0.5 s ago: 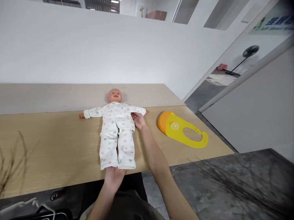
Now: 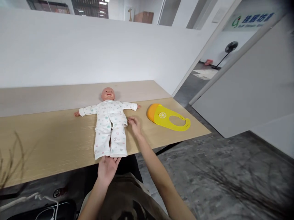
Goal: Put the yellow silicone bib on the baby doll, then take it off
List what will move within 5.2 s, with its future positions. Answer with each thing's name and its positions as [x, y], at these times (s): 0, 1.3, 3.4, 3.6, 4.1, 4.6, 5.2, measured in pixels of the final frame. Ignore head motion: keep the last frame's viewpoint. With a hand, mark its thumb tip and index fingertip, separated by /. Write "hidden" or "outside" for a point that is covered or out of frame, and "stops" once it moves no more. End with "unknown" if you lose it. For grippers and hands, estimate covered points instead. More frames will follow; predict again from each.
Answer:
left hand: [106, 149]/[114, 146] [112, 165]/[117, 154] [118, 164]/[122, 158] [117, 163]/[121, 156] [119, 164]/[122, 157] [119, 165]/[117, 154] [117, 160]/[116, 153]
right hand: [130, 120]/[130, 118] [130, 122]/[128, 121] [88, 128]/[89, 131] [89, 131]/[90, 134] [96, 156]/[96, 157] [125, 166]/[123, 156] [122, 162]/[122, 153]

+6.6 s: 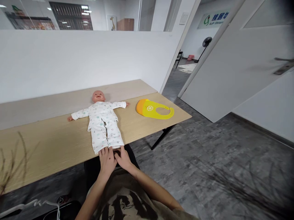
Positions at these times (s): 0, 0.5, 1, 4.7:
yellow silicone bib: [153, 109] [153, 109] [153, 109] [99, 112]
left hand: [112, 153]/[111, 147] [114, 156]/[112, 148] [113, 157]/[113, 147] [90, 100]/[93, 101]
right hand: [116, 154]/[115, 144] [134, 148]/[132, 144] [162, 118]/[162, 118] [106, 96]/[105, 95]

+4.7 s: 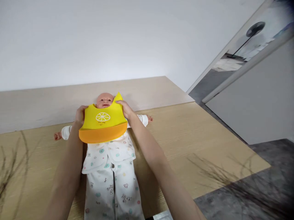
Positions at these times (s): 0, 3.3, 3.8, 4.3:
yellow silicone bib: [103, 121] [106, 126] stops
left hand: [89, 106]/[94, 107] [95, 109]/[97, 105] [98, 112]/[98, 107] [97, 113]/[97, 106]

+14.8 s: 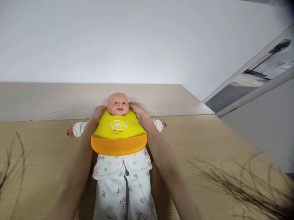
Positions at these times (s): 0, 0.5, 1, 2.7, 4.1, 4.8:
yellow silicone bib: [119, 130] [119, 129] [120, 127] [117, 125] stops
left hand: [108, 109]/[108, 111] [108, 111]/[109, 112] [110, 110]/[110, 107] [109, 112]/[109, 105] stops

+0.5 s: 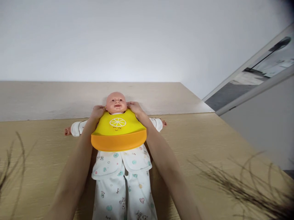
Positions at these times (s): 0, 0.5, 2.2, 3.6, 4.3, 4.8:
left hand: [107, 110]/[108, 111] [109, 109]/[109, 106] [108, 111]/[108, 104] stops

